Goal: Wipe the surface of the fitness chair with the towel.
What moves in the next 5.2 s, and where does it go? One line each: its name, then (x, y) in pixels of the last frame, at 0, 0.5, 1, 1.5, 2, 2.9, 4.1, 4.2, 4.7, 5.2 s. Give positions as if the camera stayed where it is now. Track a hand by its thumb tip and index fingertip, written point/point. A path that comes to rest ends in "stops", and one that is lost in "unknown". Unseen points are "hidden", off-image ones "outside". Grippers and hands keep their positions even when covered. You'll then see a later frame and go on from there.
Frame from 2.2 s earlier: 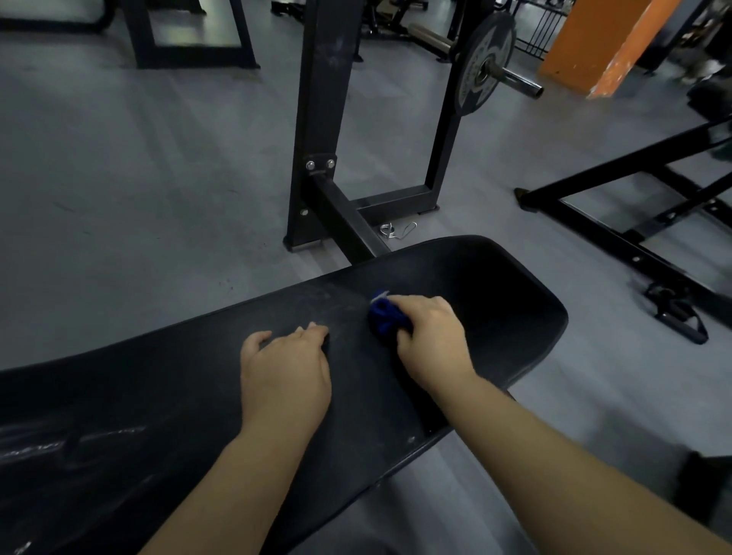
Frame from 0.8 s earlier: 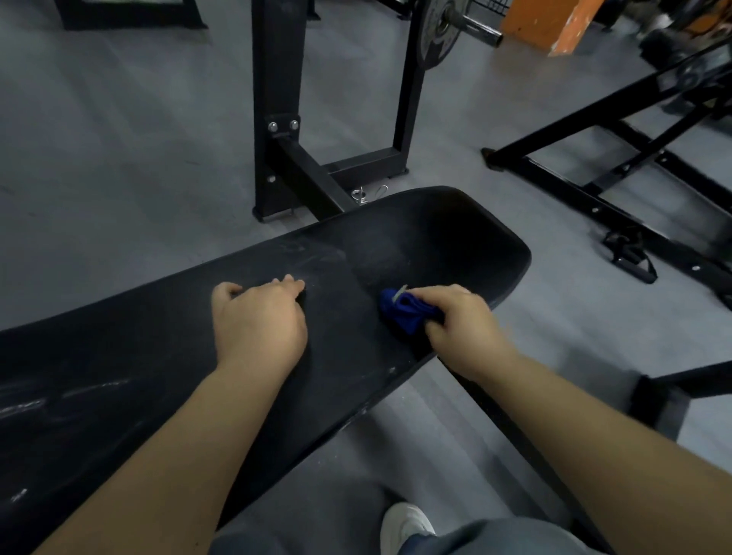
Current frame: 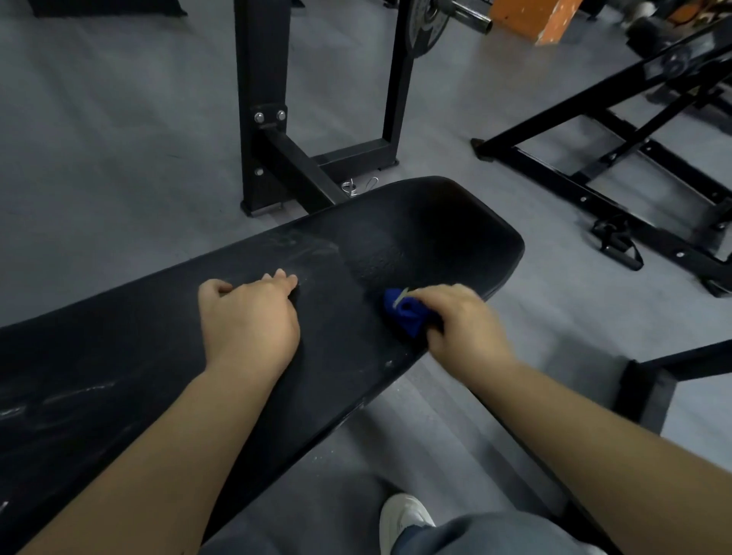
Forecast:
blue towel: (406, 311) (458, 291) (436, 308) (420, 342) (429, 319) (481, 285) (498, 269) (516, 247) (522, 250) (531, 236)
left hand: (269, 289)/(287, 260) (291, 290)/(293, 270) (309, 323)/(315, 309) (308, 307)/(317, 297) (309, 302)/(321, 294) (395, 299)/(404, 291) (390, 287)/(383, 278) (418, 276)/(405, 275) (494, 280)/(496, 270) (484, 272)/(491, 264)
right hand: (442, 327)/(411, 297) (480, 311)/(459, 281) (456, 328)/(435, 298) (449, 364)/(417, 334) (459, 335)/(429, 305) (503, 307)/(481, 285) (520, 297)/(501, 263) (531, 272)/(516, 247) (536, 274)/(524, 250) (540, 258)/(529, 239)

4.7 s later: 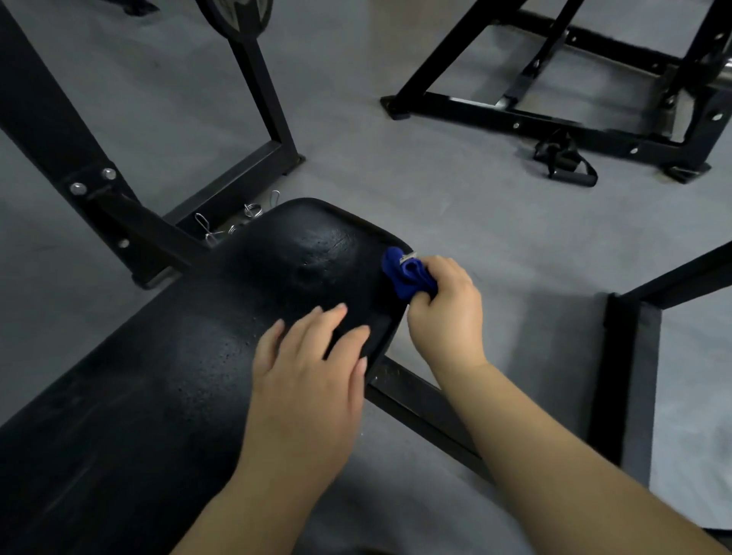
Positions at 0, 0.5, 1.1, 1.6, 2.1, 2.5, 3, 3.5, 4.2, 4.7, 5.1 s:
blue towel: (406, 275) (415, 250) (406, 226) (354, 198) (362, 201) (402, 223) (430, 273) (415, 336) (414, 335) (378, 400) (366, 415)
left hand: (355, 360)/(362, 335) (352, 338)/(363, 320) (350, 358)/(366, 346) (362, 304)/(372, 295) (358, 306)/(371, 300) (362, 328)/(371, 323) (358, 344)/(368, 296) (313, 369)/(340, 349) (295, 413)/(320, 397) (288, 417)/(323, 395) (272, 433)/(317, 403)
right hand: (433, 301)/(409, 275) (435, 274)/(413, 254) (400, 233)/(389, 223) (350, 204)/(342, 197) (363, 211)/(352, 204) (396, 228)/(386, 217) (430, 290)/(421, 271) (416, 358)/(414, 343) (412, 348)/(413, 338) (371, 412)/(384, 418) (363, 426)/(361, 410)

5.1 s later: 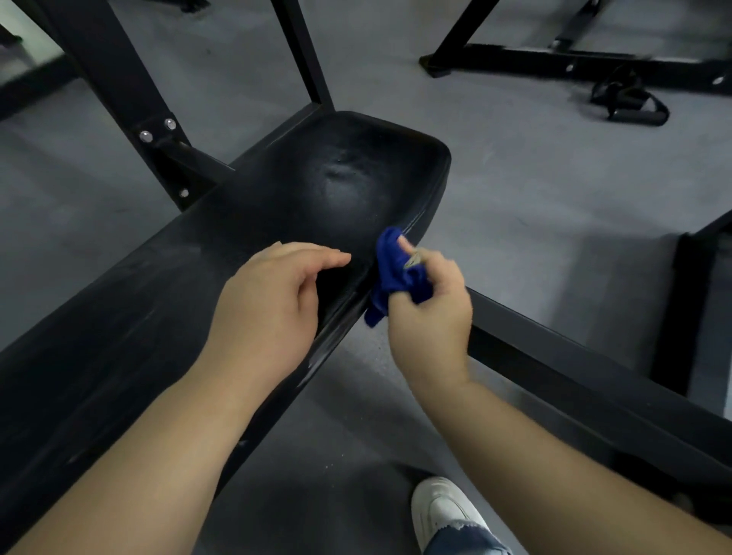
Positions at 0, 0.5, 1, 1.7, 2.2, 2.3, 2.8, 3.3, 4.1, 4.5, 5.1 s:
blue towel: (396, 272) (385, 298) (362, 327) (414, 223) (406, 228) (432, 198) (401, 243) (343, 317) (302, 321) (420, 154) (310, 248)
left hand: (307, 269)/(348, 250) (277, 293)/(317, 274) (268, 298)/(307, 276) (261, 298)/(299, 280) (261, 295)/(300, 274) (262, 294)/(299, 274) (258, 300)/(293, 277) (223, 328)/(249, 295) (228, 323)/(226, 337) (222, 322)/(217, 283) (218, 319)/(224, 289)
right hand: (393, 290)/(390, 260) (382, 320)/(383, 291) (366, 348)/(355, 326) (411, 240)/(406, 195) (419, 251)/(397, 212) (443, 223)/(427, 192) (411, 267)/(393, 225) (353, 341)/(328, 311) (324, 340)/(293, 313) (415, 169)/(414, 172) (342, 252)/(309, 237)

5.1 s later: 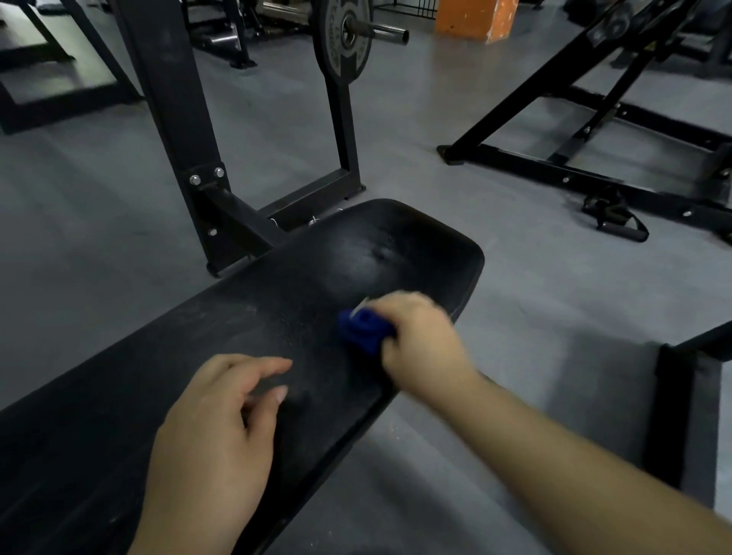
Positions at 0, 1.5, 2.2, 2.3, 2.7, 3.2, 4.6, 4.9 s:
blue towel: (365, 328) (385, 292) (344, 364) (340, 364) (362, 395) (389, 384) (383, 443) (393, 433)
left hand: (289, 392)/(301, 365) (269, 381)/(277, 377) (243, 398)/(251, 385) (250, 385)/(255, 375) (293, 425)/(308, 410) (265, 472)/(275, 466) (262, 466)/(270, 464) (263, 462)/(276, 451)
right hand: (395, 338)/(364, 318) (409, 307)/(383, 283) (377, 381)/(341, 347) (369, 377)/(335, 340) (391, 411)/(353, 374) (405, 405)/(378, 370) (375, 443)/(386, 428) (381, 432)/(392, 428)

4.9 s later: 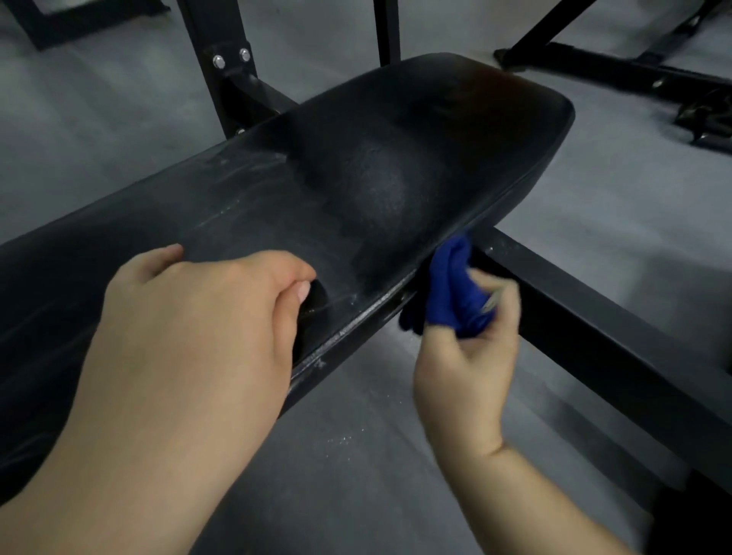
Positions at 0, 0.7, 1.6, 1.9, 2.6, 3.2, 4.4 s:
blue towel: (452, 289) (467, 292) (440, 314) (357, 391) (385, 278) (281, 326) (223, 308)
left hand: (295, 279)/(310, 283) (302, 279)/(313, 279) (293, 283)/(316, 273) (290, 280)/(315, 265) (203, 292)/(239, 266) (163, 341)/(192, 301) (129, 366)/(153, 322)
right hand: (436, 289)/(452, 284) (451, 279)/(463, 296) (422, 309)/(438, 324) (337, 381)/(356, 359) (380, 308)/(361, 255) (330, 358)/(270, 292) (272, 344)/(211, 293)

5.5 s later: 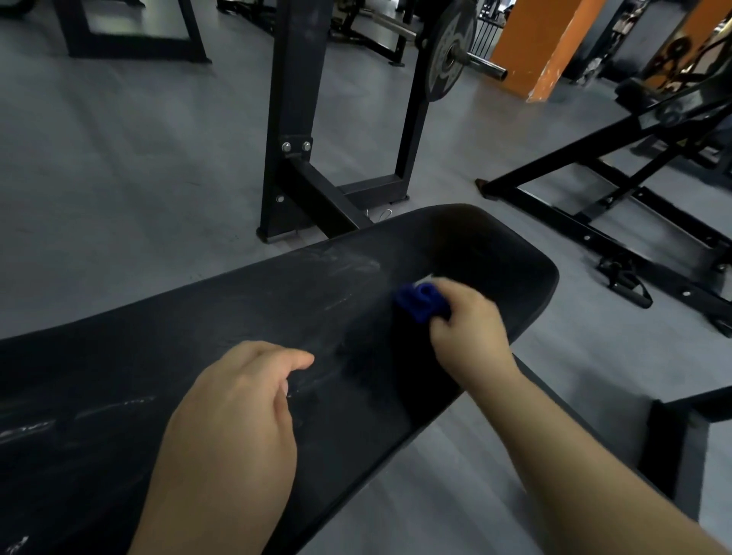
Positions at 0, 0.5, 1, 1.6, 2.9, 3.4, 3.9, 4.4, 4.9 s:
blue towel: (421, 301) (397, 278) (391, 277) (327, 306) (319, 258) (293, 260) (288, 239) (273, 234) (259, 237)
left hand: (268, 407)/(310, 372) (306, 396)/(312, 387) (282, 398)/(290, 373) (278, 378)/(286, 343) (279, 372)/(292, 356) (279, 366)/(289, 341) (279, 369)/(291, 347) (272, 379)/(285, 365) (260, 369)/(278, 356)
right hand: (439, 320)/(414, 285) (409, 295)/(394, 257) (404, 293)/(387, 255) (347, 319)/(326, 278) (335, 270)/(317, 235) (314, 268)/(288, 240) (310, 249)/(284, 231) (287, 250)/(271, 229) (269, 247)/(256, 240)

